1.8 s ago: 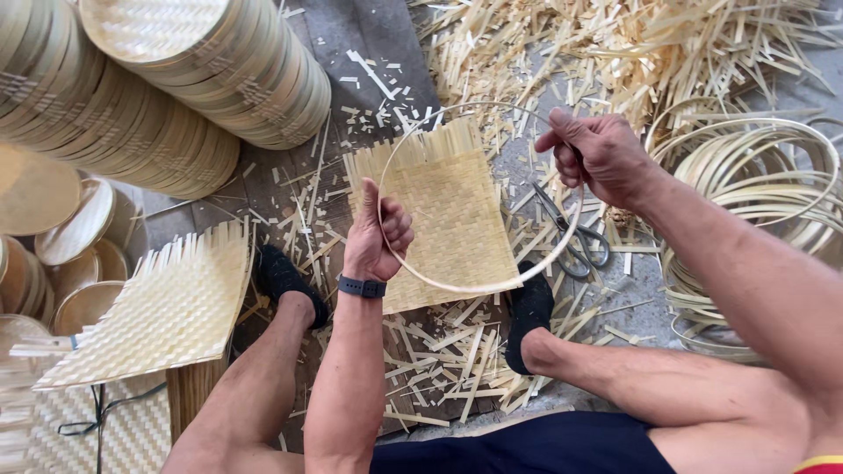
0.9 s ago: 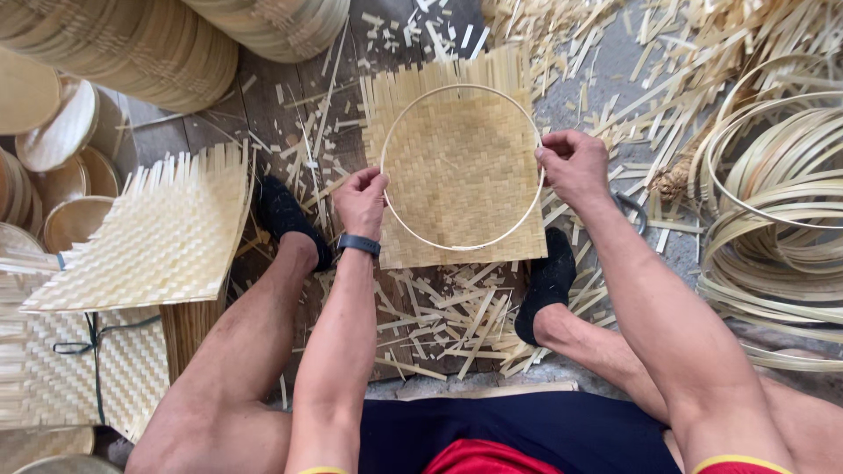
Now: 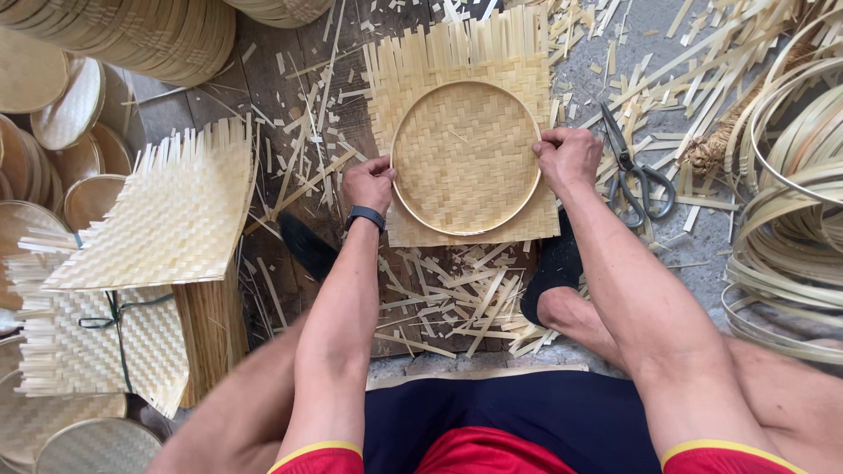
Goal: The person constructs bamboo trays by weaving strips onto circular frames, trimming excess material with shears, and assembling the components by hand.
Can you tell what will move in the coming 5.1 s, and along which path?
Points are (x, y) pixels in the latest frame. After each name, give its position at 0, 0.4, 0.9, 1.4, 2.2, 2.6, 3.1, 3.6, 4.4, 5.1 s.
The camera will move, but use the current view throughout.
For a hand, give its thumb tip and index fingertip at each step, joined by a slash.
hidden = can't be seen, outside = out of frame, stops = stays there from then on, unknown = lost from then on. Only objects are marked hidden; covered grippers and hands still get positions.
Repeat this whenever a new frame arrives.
thin bamboo hoop: (466, 158) (468, 159) (466, 161) (463, 148) (467, 154) (464, 156) (464, 162) (460, 161) (460, 163) (488, 154)
woven bamboo mat: (461, 136) (461, 136) (461, 136) (461, 132) (465, 145) (465, 168) (464, 171) (460, 166) (460, 163) (488, 136)
left hand: (392, 172)/(387, 158) (393, 172)/(389, 159) (395, 164)/(388, 160) (440, 91)/(435, 72) (454, 75)/(452, 67) (456, 73)/(446, 91) (459, 75)/(443, 99) (417, 89)/(412, 119) (358, 151)/(359, 161) (343, 128)/(373, 123)
right hand: (540, 145)/(544, 135) (542, 147)/(548, 137) (541, 148)/(548, 140) (429, 233)/(425, 181) (437, 215)/(430, 183) (476, 77)/(476, 76) (501, 77)/(506, 106) (501, 75)/(504, 106) (706, 122)/(722, 130) (579, 131)/(572, 127)

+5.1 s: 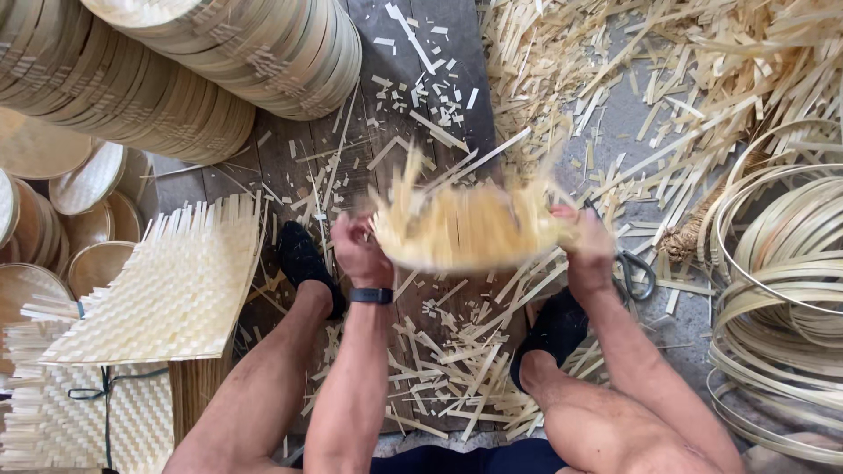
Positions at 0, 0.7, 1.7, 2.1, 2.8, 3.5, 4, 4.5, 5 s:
woven bamboo mat: (472, 226) (466, 242) (473, 244) (475, 243) (476, 246) (468, 256) stops
round wooden mold with block handle: hidden (463, 237) (468, 242) (472, 241) (476, 245) (471, 254) stops
metal shears: (630, 270) (602, 256) (599, 291) (556, 257) (549, 239) (567, 246) (551, 228) (562, 236) (551, 234)
left hand: (338, 215)/(367, 209) (498, 248)/(436, 196) (507, 259)/(467, 204) (509, 263)/(475, 204) (507, 277)/(489, 212) (484, 300)/(501, 235) (512, 273)/(472, 214) (507, 283)/(485, 217) (491, 301)/(502, 233)
right hand: (554, 229)/(550, 222) (611, 261)/(628, 260) (589, 306)/(604, 301) (561, 269)/(584, 273) (552, 246)/(580, 244) (565, 232)/(593, 233) (583, 236)/(590, 232) (565, 241)/(587, 230) (556, 241)/(581, 224)

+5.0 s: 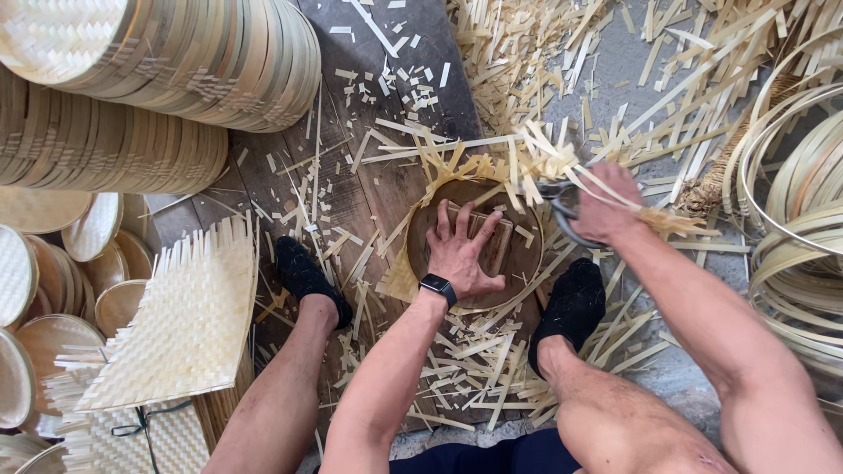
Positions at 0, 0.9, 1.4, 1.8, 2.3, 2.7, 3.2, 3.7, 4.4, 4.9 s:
thin bamboo hoop: (474, 244) (466, 249) (470, 253) (463, 250) (464, 250) (461, 254) (457, 259) (460, 261) (469, 262) (472, 261)
woven bamboo mat: (470, 241) (460, 246) (466, 247) (462, 245) (464, 247) (461, 254) (457, 259) (460, 261) (469, 262) (472, 261)
round wooden mold with block handle: (474, 244) (466, 249) (470, 253) (463, 249) (464, 248) (461, 254) (457, 259) (460, 261) (469, 266) (468, 264)
metal shears: (558, 201) (554, 200) (537, 205) (529, 195) (537, 203) (559, 203) (543, 207) (574, 218) (635, 156) (635, 156)
left hand: (499, 286)/(499, 213) (509, 269)/(483, 203) (501, 294)/(512, 224) (508, 238)/(434, 205) (513, 267)/(461, 203) (501, 293)/(482, 216) (484, 303)/(496, 237) (483, 304)/(507, 255) (485, 204)/(474, 201) (409, 222)/(403, 226)
right hand: (564, 209)/(591, 186) (564, 211)/(590, 199) (556, 197)/(569, 191) (566, 200)/(583, 199) (560, 191)/(571, 194) (579, 202)/(597, 194) (575, 196)/(583, 196) (565, 195)/(582, 196) (521, 248)/(529, 245) (521, 251)/(530, 248)

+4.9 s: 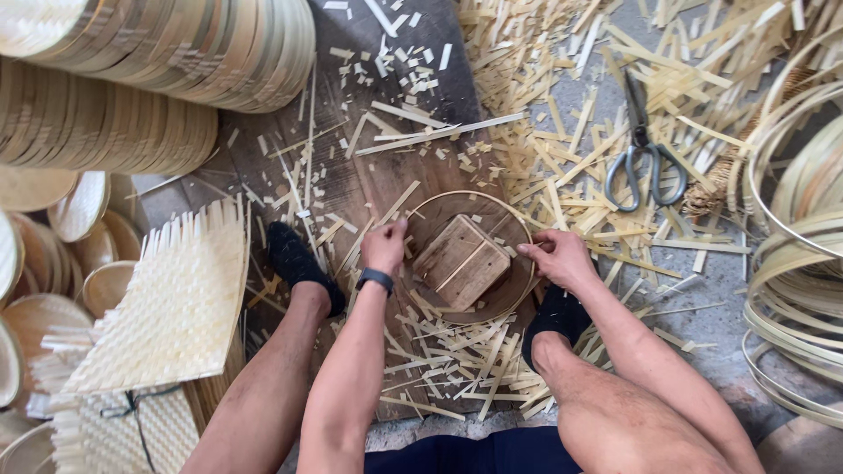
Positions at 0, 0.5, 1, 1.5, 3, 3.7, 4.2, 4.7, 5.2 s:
thin bamboo hoop: (470, 257) (466, 264) (464, 233) (459, 231) (406, 219) (456, 179) outside outside (55, 35)
woven bamboo mat: (470, 257) (466, 264) (464, 233) (459, 231) (406, 219) (456, 179) outside outside (55, 35)
round wooden mold with block handle: (466, 259) (463, 263) (464, 233) (457, 232) (490, 231) (466, 226) (450, 223) stops
left hand: (406, 216)/(400, 219) (402, 237)/(401, 238) (426, 272)/(431, 272) (439, 287)/(434, 285) (313, 192)/(330, 192) (468, 268)/(486, 239) (97, 26)/outside (69, 36)/(74, 2) (172, 157)/(106, 121)
right hand: (520, 248)/(530, 245) (524, 250)/(526, 246) (519, 262)/(521, 266) (513, 262)/(514, 262) (535, 240)/(503, 243) (540, 259)/(540, 257) stops

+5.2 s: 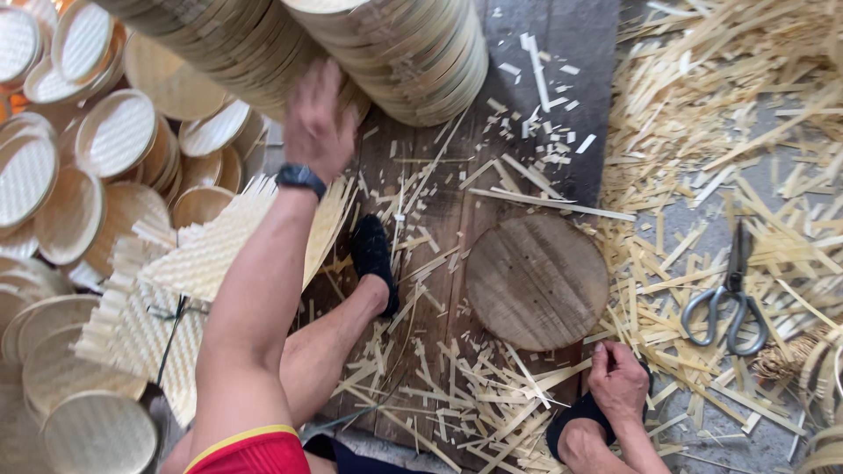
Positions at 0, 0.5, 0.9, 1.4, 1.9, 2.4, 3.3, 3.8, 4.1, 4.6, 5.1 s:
square woven bamboo mat: (237, 244) (213, 255) (226, 202) (544, 232) (555, 269) (550, 263) (561, 252) stops
thin bamboo hoop: hidden hidden hidden hidden hidden hidden hidden outside outside outside (684, 407)
left hand: (350, 124)/(325, 76) (272, 231)/(266, 229) (211, 193)/(211, 196) (552, 324)/(550, 319) (481, 256)/(460, 245) (477, 265)/(467, 262) (528, 354)/(569, 289) (532, 346)/(574, 287) (534, 349)/(572, 283) (655, 226)/(667, 207) (579, 244)/(558, 276)
right hand: (599, 345)/(602, 346) (596, 343)/(601, 343) (595, 341)/(599, 340) (626, 340)/(602, 332) (614, 306)/(616, 305) (618, 299)/(623, 299) (752, 325)/(721, 351) unknown

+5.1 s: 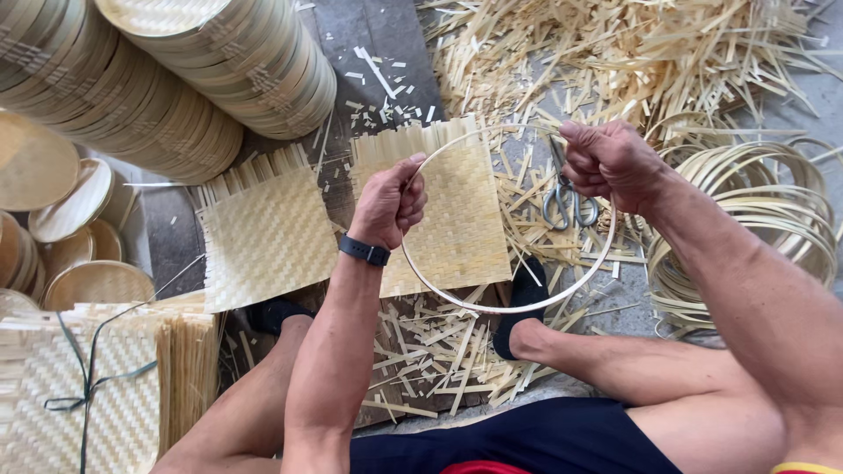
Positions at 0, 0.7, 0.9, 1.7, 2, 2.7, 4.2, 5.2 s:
thin bamboo hoop: (507, 217) (448, 217) (453, 241) (441, 194) (450, 170) (422, 188) (429, 231) (428, 228)
left hand: (414, 157)/(411, 187) (350, 166)/(351, 194) (381, 178)/(384, 202) (338, 184)/(349, 209) (344, 192)/(368, 201) (349, 210)/(352, 201) (369, 240)/(365, 235) (367, 239)/(363, 240)
right hand: (566, 128)/(595, 167) (522, 140)/(547, 177) (507, 161)/(526, 197) (530, 143)/(527, 177) (545, 143)/(530, 173) (500, 180)/(497, 173) (485, 216)/(490, 211) (488, 218)/(490, 212)

